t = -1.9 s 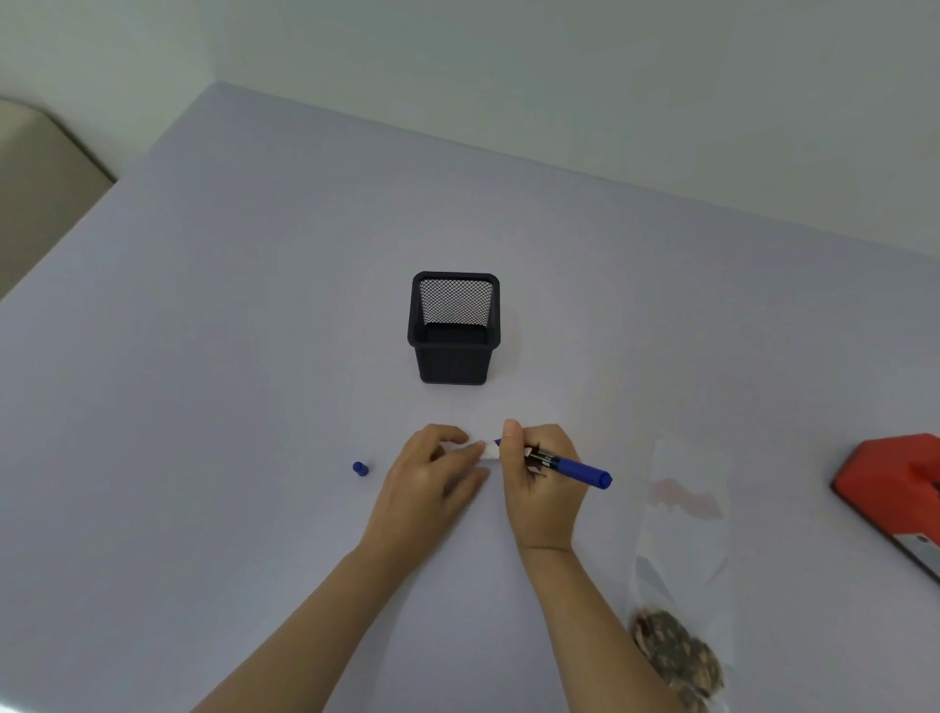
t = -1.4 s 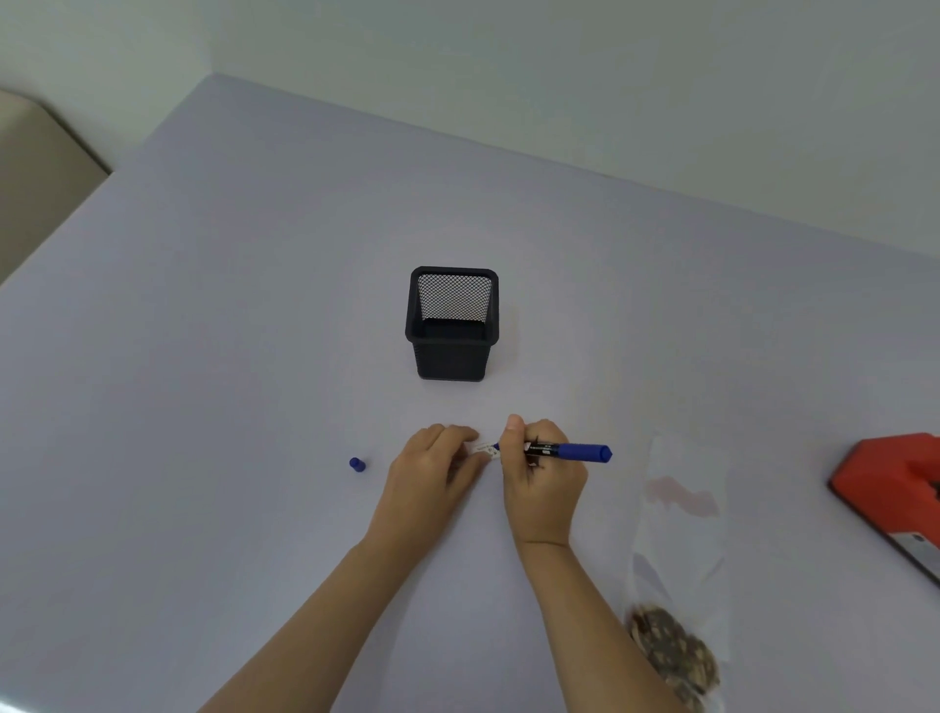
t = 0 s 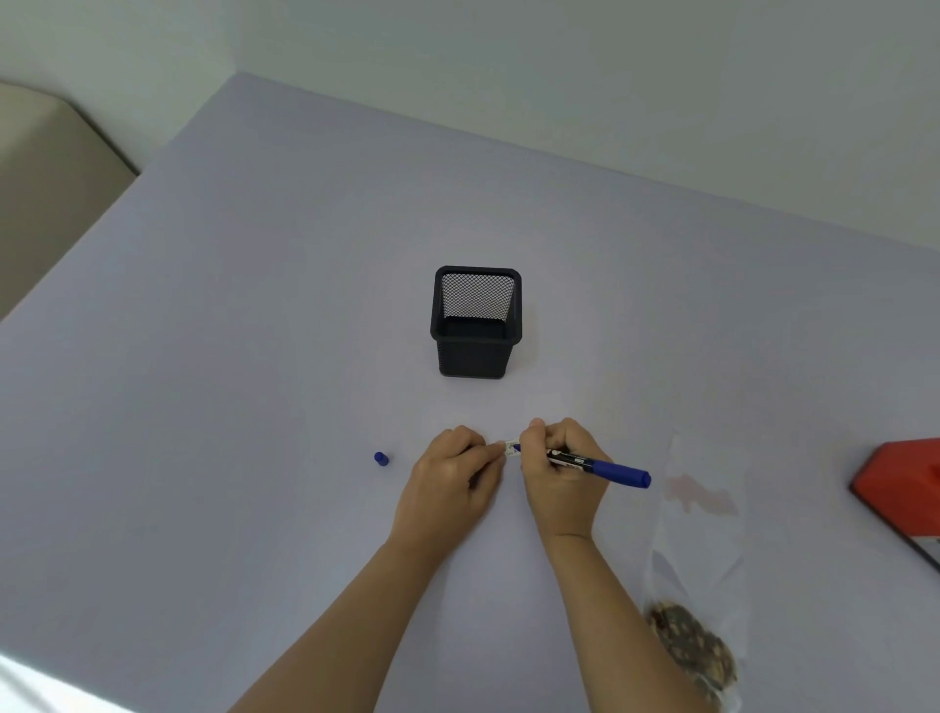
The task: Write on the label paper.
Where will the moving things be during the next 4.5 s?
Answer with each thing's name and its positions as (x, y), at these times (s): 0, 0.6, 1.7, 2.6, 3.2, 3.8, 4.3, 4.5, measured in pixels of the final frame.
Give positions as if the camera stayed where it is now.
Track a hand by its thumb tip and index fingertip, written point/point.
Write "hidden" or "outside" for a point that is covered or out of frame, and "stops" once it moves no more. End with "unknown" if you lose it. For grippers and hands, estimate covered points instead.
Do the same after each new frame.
blue marker pen: (582, 463) (572, 467) (566, 464) (568, 457) (568, 459) (559, 468) (556, 472) (554, 474)

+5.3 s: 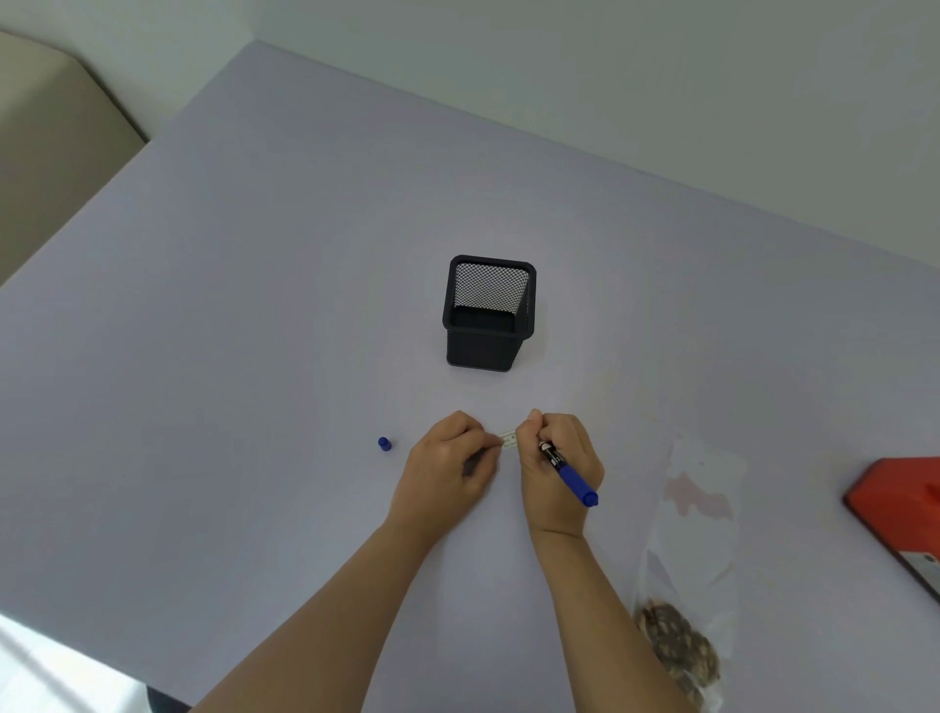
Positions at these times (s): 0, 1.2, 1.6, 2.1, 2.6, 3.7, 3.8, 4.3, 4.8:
blue marker pen: (561, 466) (557, 467) (556, 467) (559, 464) (560, 461) (683, 472) (705, 479) (698, 508) (713, 575)
small blue marker cap: (385, 442) (385, 442) (385, 442) (385, 442) (385, 442) (385, 442) (385, 442) (375, 453) (416, 454)
left hand: (494, 443)/(498, 444) (493, 444)/(495, 444) (491, 444)/(492, 445) (493, 443)/(494, 444) (493, 443)/(495, 444) (492, 440)/(496, 437) (492, 432)/(498, 427) (383, 471)/(389, 455) (413, 461)/(410, 410)
right hand: (539, 413)/(540, 448) (527, 418)/(525, 449) (525, 419)/(526, 451) (533, 419)/(531, 454) (529, 418)/(529, 452) (653, 410)/(623, 445) (687, 415)/(638, 449) (680, 441)/(663, 497) (688, 495)/(682, 565)

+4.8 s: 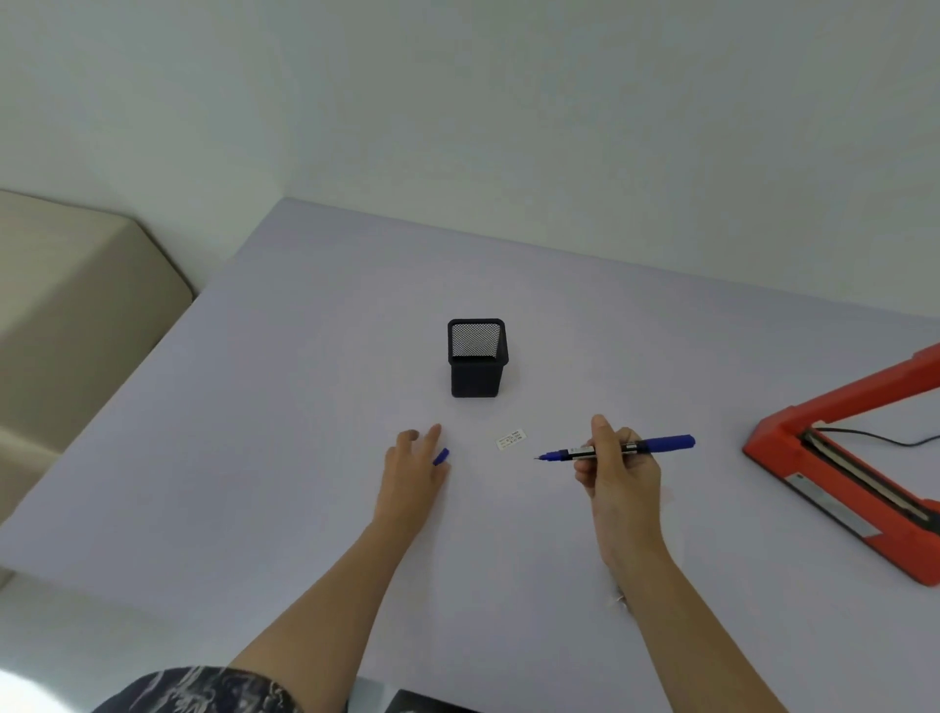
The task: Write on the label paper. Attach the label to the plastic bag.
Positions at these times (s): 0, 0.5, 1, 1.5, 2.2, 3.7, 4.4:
blue marker pen: (617, 450) (632, 444) (628, 445) (619, 447) (546, 402) (483, 345) (483, 345)
small blue marker cap: (441, 457) (514, 450) (533, 449) (543, 458) (485, 430) hidden hidden
left hand: (439, 461)/(432, 426) (504, 443)/(506, 444) (520, 444)/(521, 443) (531, 441)/(536, 459) (474, 414)/(490, 438) (449, 397)/(453, 369) (498, 453)/(498, 448)
right hand: (599, 415)/(600, 448) (611, 408)/(615, 444) (607, 409)/(612, 447) (591, 412)/(602, 453) (545, 363)/(524, 390) (534, 365)/(535, 350) (521, 451)/(526, 444)

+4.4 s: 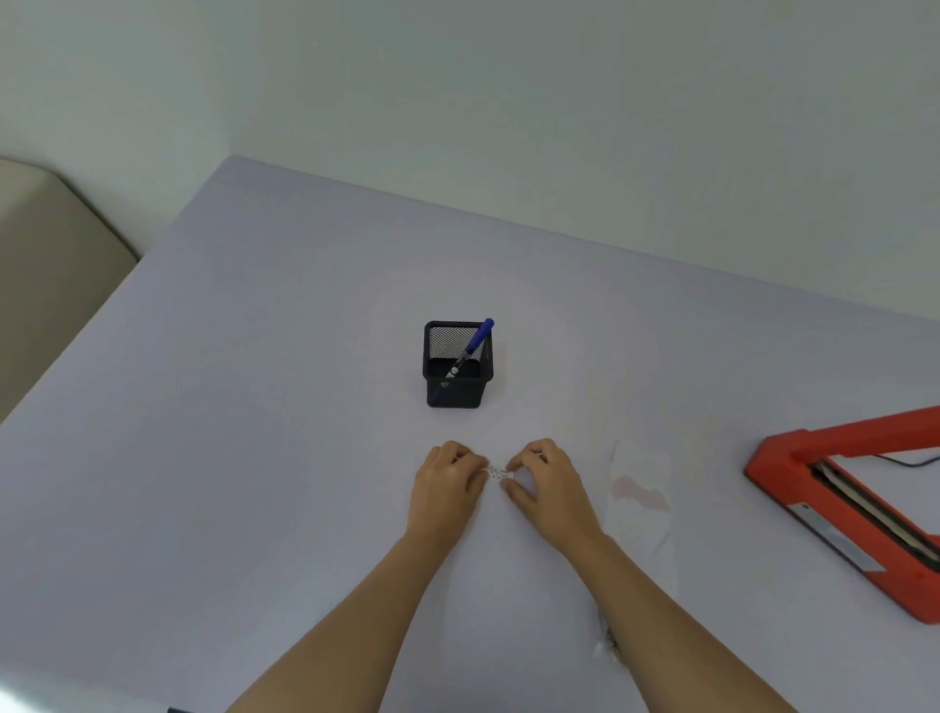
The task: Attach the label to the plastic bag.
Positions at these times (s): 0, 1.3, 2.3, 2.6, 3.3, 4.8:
small white label: (496, 473) (453, 472) (634, 492) (651, 499) (644, 504) (641, 502)
left hand: (478, 478)/(479, 472) (430, 479)/(434, 471) (614, 487)/(620, 484) (639, 492)/(643, 492) (623, 493)/(624, 487) (628, 514)/(620, 493)
right hand: (504, 478)/(510, 467) (487, 474)/(484, 459) (670, 523)/(677, 496) (647, 529)/(658, 494) (656, 517)/(659, 493) (655, 493)/(666, 491)

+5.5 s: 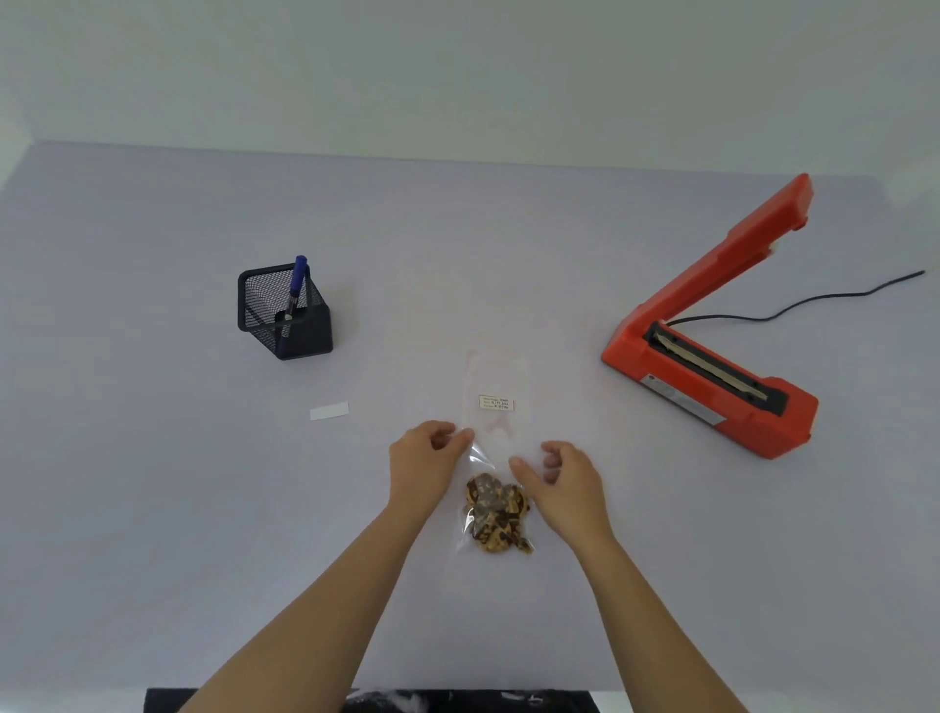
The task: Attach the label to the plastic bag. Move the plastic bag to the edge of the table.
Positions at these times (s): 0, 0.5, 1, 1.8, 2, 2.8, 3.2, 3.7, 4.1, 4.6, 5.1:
blue marker pen: (291, 303) (291, 303) (291, 303) (291, 303) (291, 303) (370, 220) (422, 150) (424, 142) stops
small white label: (496, 403) (481, 315) (474, 205) (483, 186) stops
clear plastic bag with brown pieces: (496, 462) (484, 375) (475, 259) (483, 238) stops
black mesh pen holder: (285, 312) (285, 312) (285, 312) (285, 312) (285, 312) (370, 240) (416, 174) (419, 154) stops
left hand: (467, 430)/(455, 425) (446, 346)/(446, 345) (441, 227)/(441, 225) (450, 196)/(450, 196) (430, 192)/(418, 169) (392, 205)/(317, 172) (444, 144)/(378, 115) (447, 114)/(370, 68) (366, 343)/(369, 336) (336, 413)/(338, 405) (332, 414)/(336, 406)
right hand: (508, 466)/(540, 443) (476, 400)/(515, 358) (467, 268)/(504, 238) (478, 230)/(514, 213) (464, 262)/(486, 241) (437, 330)/(459, 298) stops

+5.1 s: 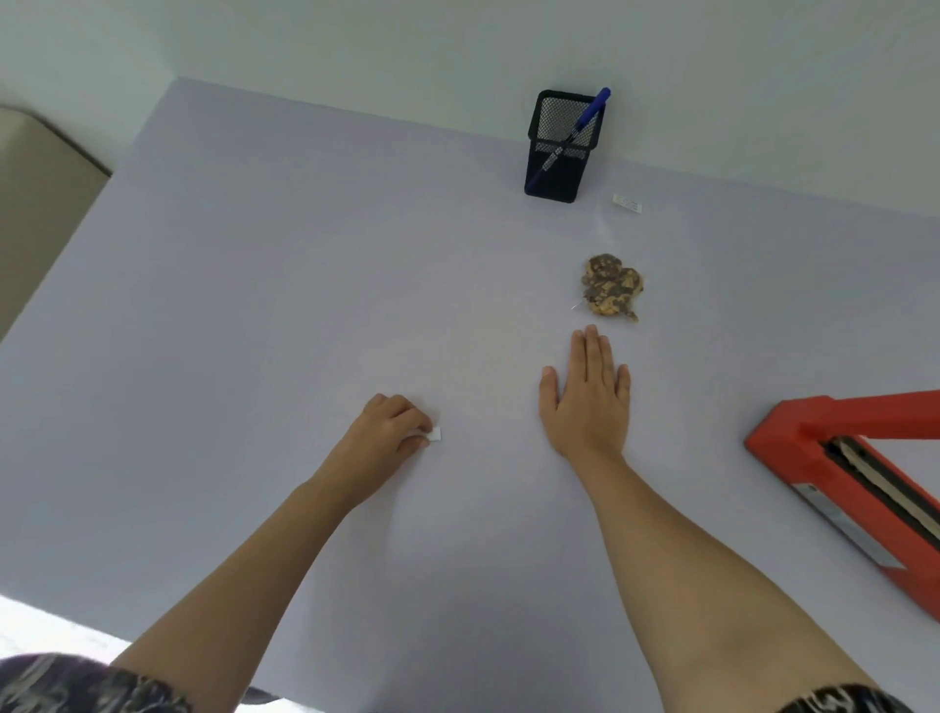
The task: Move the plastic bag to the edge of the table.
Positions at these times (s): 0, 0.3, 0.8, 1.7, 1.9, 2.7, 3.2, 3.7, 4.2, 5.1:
white label backing strip: (429, 434) (426, 428) (340, 522) outside (217, 673) (242, 651) hidden hidden hidden hidden
red heat sealer: (867, 488) (867, 488) (867, 488) (867, 488) (867, 488) (867, 488) (867, 488) (867, 488) (867, 488) (909, 484)
left hand: (417, 440)/(422, 432) (418, 430)/(424, 415) (329, 519)/(333, 512) outside (207, 683)/(213, 674) (230, 658)/(237, 644) outside outside (762, 561)/(737, 525) (884, 442)/(877, 411)
right hand: (553, 372)/(585, 335) (545, 370)/(579, 336) (420, 492)/(443, 444) (239, 654)/(262, 615) (283, 620)/(305, 588) (289, 617)/(309, 588) outside outside outside outside

